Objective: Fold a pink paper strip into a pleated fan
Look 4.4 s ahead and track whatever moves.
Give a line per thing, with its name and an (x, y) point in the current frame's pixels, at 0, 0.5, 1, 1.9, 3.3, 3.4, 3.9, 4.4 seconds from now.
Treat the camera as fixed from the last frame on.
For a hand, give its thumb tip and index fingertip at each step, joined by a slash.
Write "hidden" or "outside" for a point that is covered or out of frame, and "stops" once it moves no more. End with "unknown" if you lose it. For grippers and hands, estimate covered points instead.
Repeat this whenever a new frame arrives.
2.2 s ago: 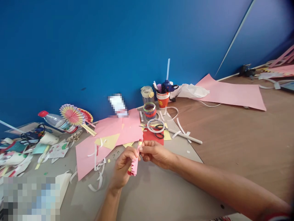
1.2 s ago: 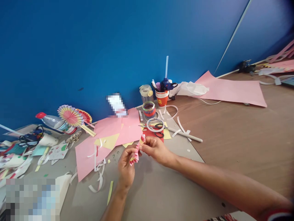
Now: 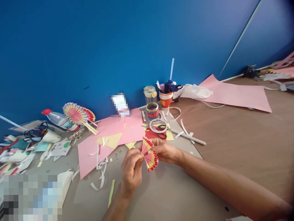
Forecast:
pleated pink, yellow and red paper fan: (149, 155) (148, 155) (146, 154) (146, 153) (138, 148) (138, 148) (141, 150) (144, 153)
left hand: (140, 158)/(145, 156) (139, 159)/(144, 157) (138, 156)/(142, 155) (137, 154)/(141, 155) (131, 154)/(135, 154) (131, 154)/(135, 154) (132, 156)/(137, 156) (134, 162)/(140, 164)
right hand: (149, 153)/(146, 152) (150, 147)/(145, 148) (149, 145)/(148, 149) (149, 143)/(148, 147) (148, 147)/(143, 149) (147, 147)/(144, 150) (145, 143)/(147, 147) (146, 141)/(148, 145)

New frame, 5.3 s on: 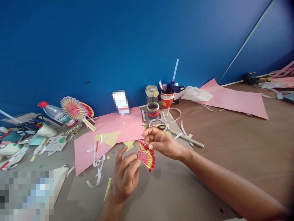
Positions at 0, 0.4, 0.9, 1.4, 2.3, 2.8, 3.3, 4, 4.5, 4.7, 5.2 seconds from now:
pleated pink, yellow and red paper fan: (147, 156) (147, 156) (145, 153) (137, 148) (137, 144) (136, 147) (137, 147) (139, 149) stops
left hand: (136, 162)/(140, 163) (136, 162)/(141, 160) (137, 154)/(138, 156) (129, 151)/(132, 153) (132, 150)/(128, 140) (139, 150)/(141, 146) (138, 149)/(138, 146) (140, 150)/(141, 148) (139, 149)/(140, 146) (140, 149)/(140, 146) (143, 149)/(142, 147)
right hand: (148, 147)/(144, 136) (146, 143)/(143, 144) (146, 143)/(144, 144) (148, 138)/(141, 142) (142, 147)/(144, 146) (141, 149)/(142, 148) (139, 148)/(141, 146) (139, 151)/(142, 148) (143, 148)/(141, 148) (144, 149)/(141, 149) (143, 150)/(142, 150)

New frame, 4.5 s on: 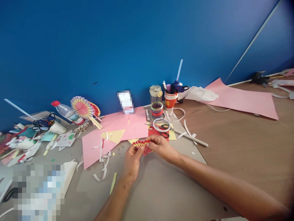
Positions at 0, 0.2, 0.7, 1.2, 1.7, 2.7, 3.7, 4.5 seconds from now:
pleated pink, yellow and red paper fan: (142, 145) (142, 145) (143, 146) (143, 144) (142, 138) (143, 137) (145, 146) (146, 143)
left hand: (144, 145)/(144, 143) (145, 145)/(144, 143) (147, 146)/(146, 144) (141, 142)/(141, 138) (136, 141)/(135, 141) (140, 144)/(137, 142) (141, 146)/(140, 145) (143, 145)/(143, 143)
right hand: (147, 145)/(145, 145) (148, 146)/(145, 146) (147, 147)/(146, 147) (147, 145)/(147, 144) (149, 138)/(148, 137) (149, 137)/(149, 136) (146, 144)/(147, 144) (145, 145)/(145, 145)

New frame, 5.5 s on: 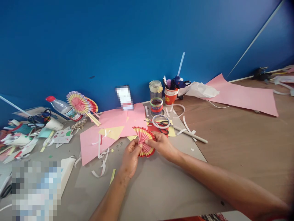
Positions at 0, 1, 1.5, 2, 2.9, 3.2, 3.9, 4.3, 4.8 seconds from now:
pleated pink, yellow and red paper fan: (145, 141) (135, 136) (147, 148) (150, 149) (147, 147) (145, 148) stops
left hand: (143, 143)/(144, 141) (131, 137)/(132, 136) (144, 145)/(142, 140) (147, 149)/(146, 143) (142, 147)/(142, 143) (137, 145)/(139, 142) (139, 142)/(143, 137) (130, 139)/(130, 137) (136, 143)/(137, 140)
right hand: (145, 141)/(146, 141) (163, 118)/(161, 116) (165, 119)/(162, 119) (156, 115)/(154, 118) (154, 102)/(154, 105) (156, 101)/(155, 103) (148, 154)/(148, 159) (155, 145)/(154, 149) (152, 136)/(153, 139)

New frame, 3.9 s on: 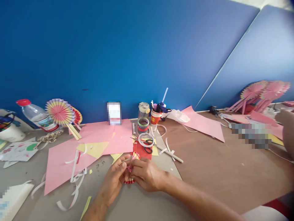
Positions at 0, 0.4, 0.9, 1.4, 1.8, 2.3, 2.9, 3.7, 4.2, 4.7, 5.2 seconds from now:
thin thread: hidden hidden (131, 155) (130, 142) (127, 152) (129, 139) (128, 140) hidden hidden hidden (128, 144)
left hand: (126, 161)/(130, 156) (117, 157)/(117, 155) (122, 162)/(124, 158) (124, 160)/(124, 159) (123, 160)/(121, 160) (121, 158)/(119, 156) (120, 158)/(117, 153) (123, 159)/(118, 154) (126, 161)/(122, 155) (129, 164)/(125, 155) (129, 166)/(123, 154)
right hand: (134, 175)/(133, 180) (141, 164)/(140, 169) (140, 155)/(140, 159) (129, 154)/(129, 157) (134, 150)/(129, 145) (155, 146)/(152, 147) (155, 150)/(153, 152) (157, 147)/(154, 149) (146, 152)/(143, 152) (140, 162)/(144, 170) (133, 154)/(134, 155)

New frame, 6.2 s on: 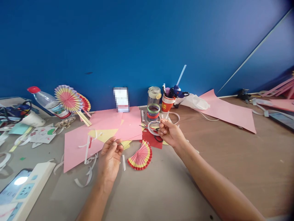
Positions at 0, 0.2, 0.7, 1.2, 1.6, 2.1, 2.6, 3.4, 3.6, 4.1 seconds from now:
left hand: (118, 142)/(115, 138) (117, 142)/(114, 138) (114, 141)/(110, 138) (115, 140)/(111, 138) (132, 145)/(132, 143) (143, 137)/(148, 135) (148, 135)/(149, 132) (152, 134)/(152, 129) (151, 133)/(151, 126) (144, 142)/(140, 134)
right hand: (161, 121)/(163, 122) (164, 119)/(165, 120) (167, 117)/(170, 119) (165, 119)/(165, 120) (150, 137)/(144, 135) (151, 148)/(144, 128) (159, 131)/(154, 122) (148, 144)/(141, 135) (147, 142)/(144, 132) (149, 135)/(147, 128)

